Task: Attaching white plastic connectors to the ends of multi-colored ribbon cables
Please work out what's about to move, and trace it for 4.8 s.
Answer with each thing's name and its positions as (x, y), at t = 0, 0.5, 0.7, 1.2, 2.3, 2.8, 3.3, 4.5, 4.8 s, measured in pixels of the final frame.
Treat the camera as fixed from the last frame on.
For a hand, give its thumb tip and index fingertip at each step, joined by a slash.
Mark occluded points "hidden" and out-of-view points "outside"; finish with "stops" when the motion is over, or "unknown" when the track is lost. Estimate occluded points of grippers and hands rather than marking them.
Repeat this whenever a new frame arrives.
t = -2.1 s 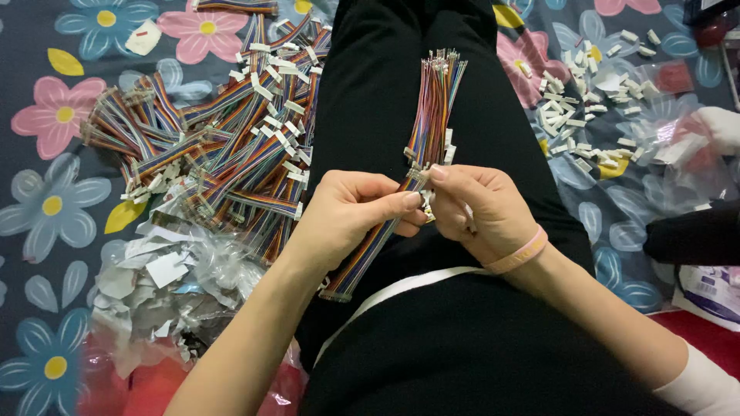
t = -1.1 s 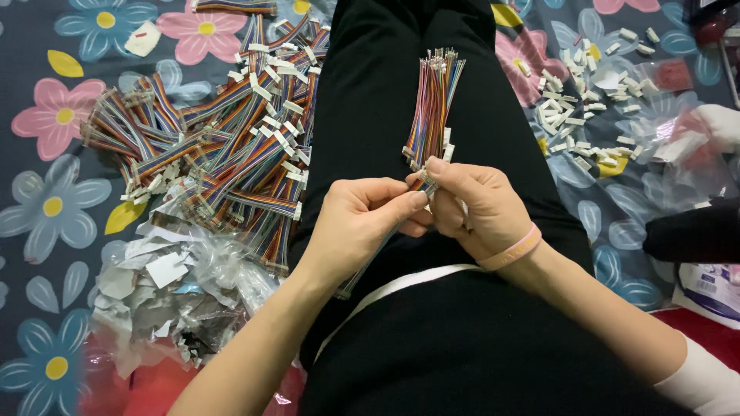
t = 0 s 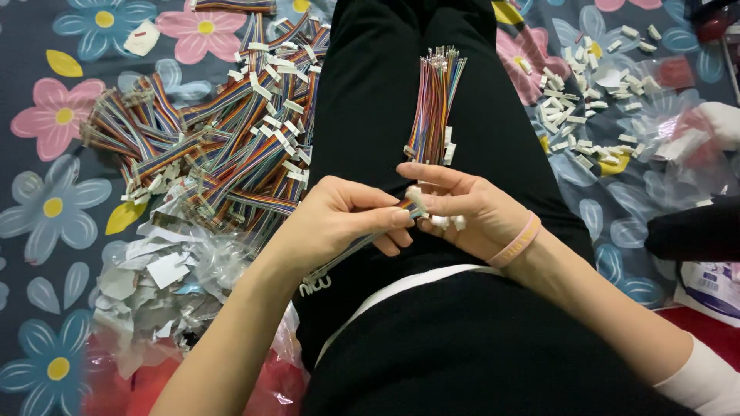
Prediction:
rainbow ribbon cable: (361, 243) (364, 249) (363, 250) (342, 247) (338, 246) (334, 250) (339, 255) (350, 243) (351, 248)
white plastic connector: (414, 196) (407, 206) (415, 213) (410, 215) (406, 219) (404, 223) (403, 221) stops
left hand: (408, 220)/(418, 216) (410, 230)/(423, 226) (413, 236)/(425, 232) (389, 239)/(397, 240) (389, 237)/(390, 242) (388, 240)/(391, 249) (392, 240)/(392, 249) (388, 224)/(391, 240) (398, 220)/(400, 239)
right hand: (419, 206)/(402, 173) (410, 207)/(397, 200) (415, 201)/(399, 203) (414, 218)/(400, 202) (416, 222)/(400, 201) (409, 228)/(399, 209) (401, 224)/(400, 211) (406, 223)/(404, 215) (408, 218)/(407, 208)

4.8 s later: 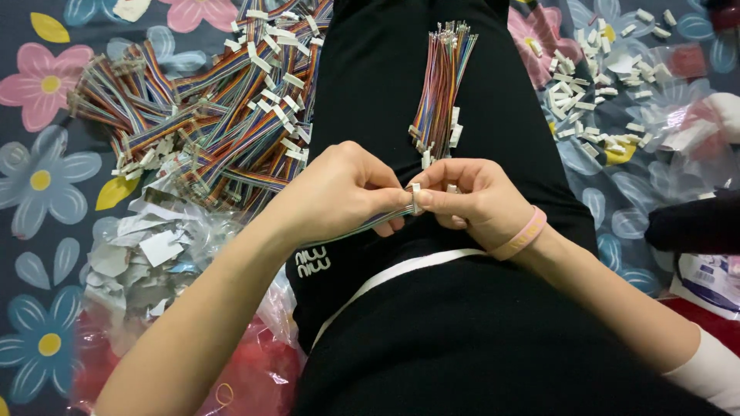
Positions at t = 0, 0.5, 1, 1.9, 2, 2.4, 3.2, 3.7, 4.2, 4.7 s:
rainbow ribbon cable: (356, 229) (362, 223) (380, 198) (389, 191) (392, 188) (388, 194) hidden hidden hidden hidden
rainbow ribbon cable: hidden hidden hidden hidden hidden hidden hidden (426, 102) (406, 102) (391, 114)
handful of white connectors: (452, 192) (451, 194) (451, 189) (454, 199) (455, 198) (450, 198) (469, 185) (465, 196) hidden hidden
left hand: (408, 201)/(409, 221) (400, 207)/(406, 223) (403, 202)/(394, 220) (400, 189)/(388, 198) (402, 186)/(389, 199) (402, 190)/(398, 212) (417, 125)/(398, 122) (422, 160)/(409, 165) (426, 153)/(449, 153) (422, 152)/(430, 144)
right hand: (416, 200)/(415, 190) (411, 200)/(411, 191) (412, 189)/(411, 179) (414, 186)/(412, 178) (416, 184)/(413, 178) (409, 187)/(407, 181) (443, 139)/(434, 136) (429, 158)/(414, 160) (424, 189)/(421, 189) (416, 204)/(414, 206)

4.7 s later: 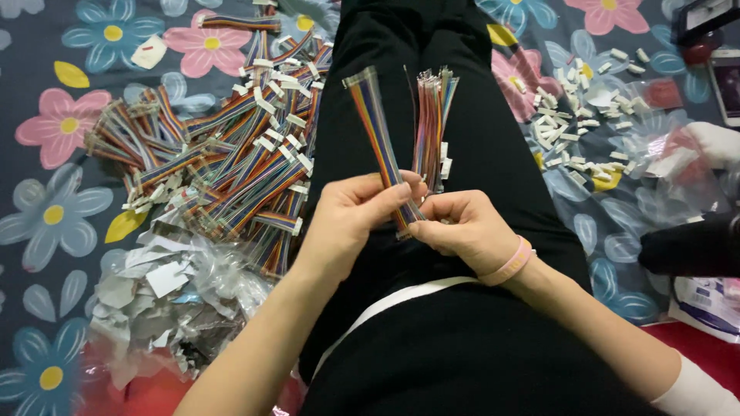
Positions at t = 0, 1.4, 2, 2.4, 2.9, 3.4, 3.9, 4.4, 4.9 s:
rainbow ribbon cable: (382, 153) (373, 255) (371, 245) (362, 242) (362, 238) (364, 240) (367, 238) (366, 237) (362, 244)
left hand: (410, 186)/(417, 179) (425, 214)/(433, 222) (413, 207)/(422, 207) (400, 210)/(412, 209) (395, 213)/(407, 213) (400, 212)/(414, 212) (403, 208)/(415, 207) (404, 207)/(417, 207) (403, 216)/(417, 217)
right hand: (408, 233)/(406, 235) (427, 191)/(420, 191) (439, 178)/(410, 181) (422, 213)/(407, 189) (423, 201)/(411, 200) (425, 200)/(414, 197) (422, 201)/(413, 194) (428, 199)/(416, 191) (421, 214)/(405, 179)

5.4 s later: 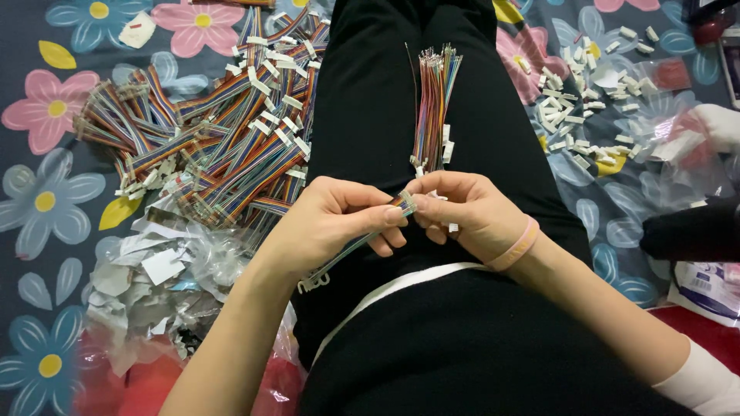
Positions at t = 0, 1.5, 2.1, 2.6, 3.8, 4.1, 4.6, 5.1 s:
rainbow ribbon cable: (356, 243) (343, 244) (343, 243) (345, 246) (344, 246) (342, 245) stops
white plastic connector: (408, 199) (415, 212) (413, 207) (415, 207) (415, 213) (412, 213) (408, 215) (407, 218)
left hand: (401, 215)/(415, 215) (399, 228)/(406, 232) (398, 231)/(401, 238) (403, 235)/(404, 236) (400, 235)/(405, 235) (400, 230)/(404, 233) (397, 229)/(398, 237) (395, 234)/(396, 242)
right hand: (411, 202)/(403, 193) (420, 211)/(404, 199) (418, 209)/(403, 194) (422, 208)/(407, 197) (421, 214)/(405, 201) (420, 212)/(404, 200) (417, 216)/(403, 202) (413, 221)/(400, 206)

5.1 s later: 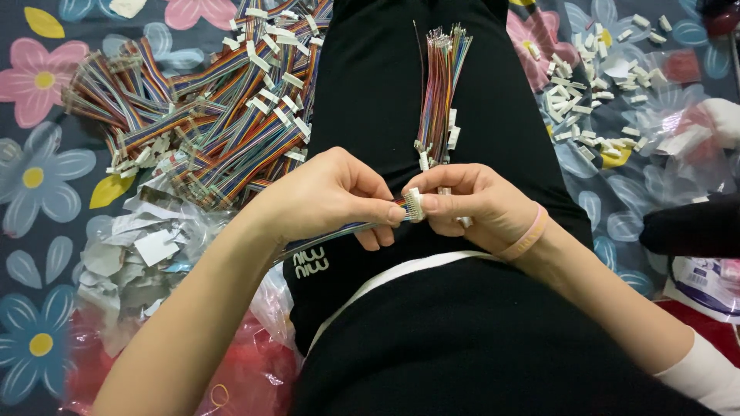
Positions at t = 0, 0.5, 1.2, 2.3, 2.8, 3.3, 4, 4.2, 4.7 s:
rainbow ribbon cable: (341, 231) (342, 231) (355, 222) (375, 198) (372, 199) (373, 208) (381, 201) (337, 181) hidden
white plastic connector: (414, 205) (411, 206) (416, 198) (422, 189) (420, 189) (414, 202) (415, 195) (386, 160) hidden
handful of white connectors: (460, 217) (448, 194) (456, 191) (460, 194) (458, 193) (449, 193) (452, 191) (470, 206) (496, 176)
left hand: (402, 220)/(402, 229) (400, 223)/(397, 232) (402, 212)/(407, 228) (397, 176)/(401, 194) (399, 198)/(401, 212) (401, 204)/(402, 227) (405, 201)/(399, 219) (373, 174)/(382, 182) (429, 131)/(410, 136)
right hand: (420, 207)/(407, 192) (416, 207)/(410, 193) (418, 200)/(415, 188) (420, 186)/(419, 180) (420, 187)/(418, 179) (412, 202)/(412, 195) (417, 195)/(414, 186) (433, 169)/(427, 163) (481, 121)/(467, 126)

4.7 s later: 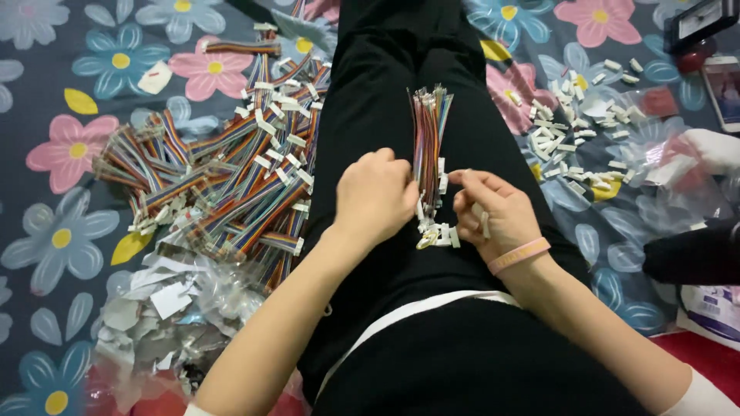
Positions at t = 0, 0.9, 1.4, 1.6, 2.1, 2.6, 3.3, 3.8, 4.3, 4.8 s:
rainbow ribbon cable: hidden (384, 167) (365, 188) (357, 183) (381, 261) (379, 268) (375, 268) (374, 267) (374, 267) (368, 252)
handful of white connectors: (481, 220) hidden hidden hidden hidden hidden hidden hidden (464, 234) (444, 228)
left hand: (416, 182)/(401, 187) (422, 211)/(424, 207) (346, 133)/(359, 131) (341, 127)/(356, 122) (426, 226)/(430, 223) (425, 234)/(425, 233) (419, 230)/(422, 229) (422, 230)/(423, 229) (421, 227)/(425, 225) (404, 208)/(414, 207)
right hand: (462, 172)/(450, 176) (413, 238)/(416, 243) (407, 253)/(412, 255) (406, 245)/(400, 244) (435, 192)/(433, 229) (435, 201)/(427, 220) (434, 201)/(425, 217) (428, 196)/(418, 216) (438, 193)/(430, 225) (441, 211)/(406, 185)

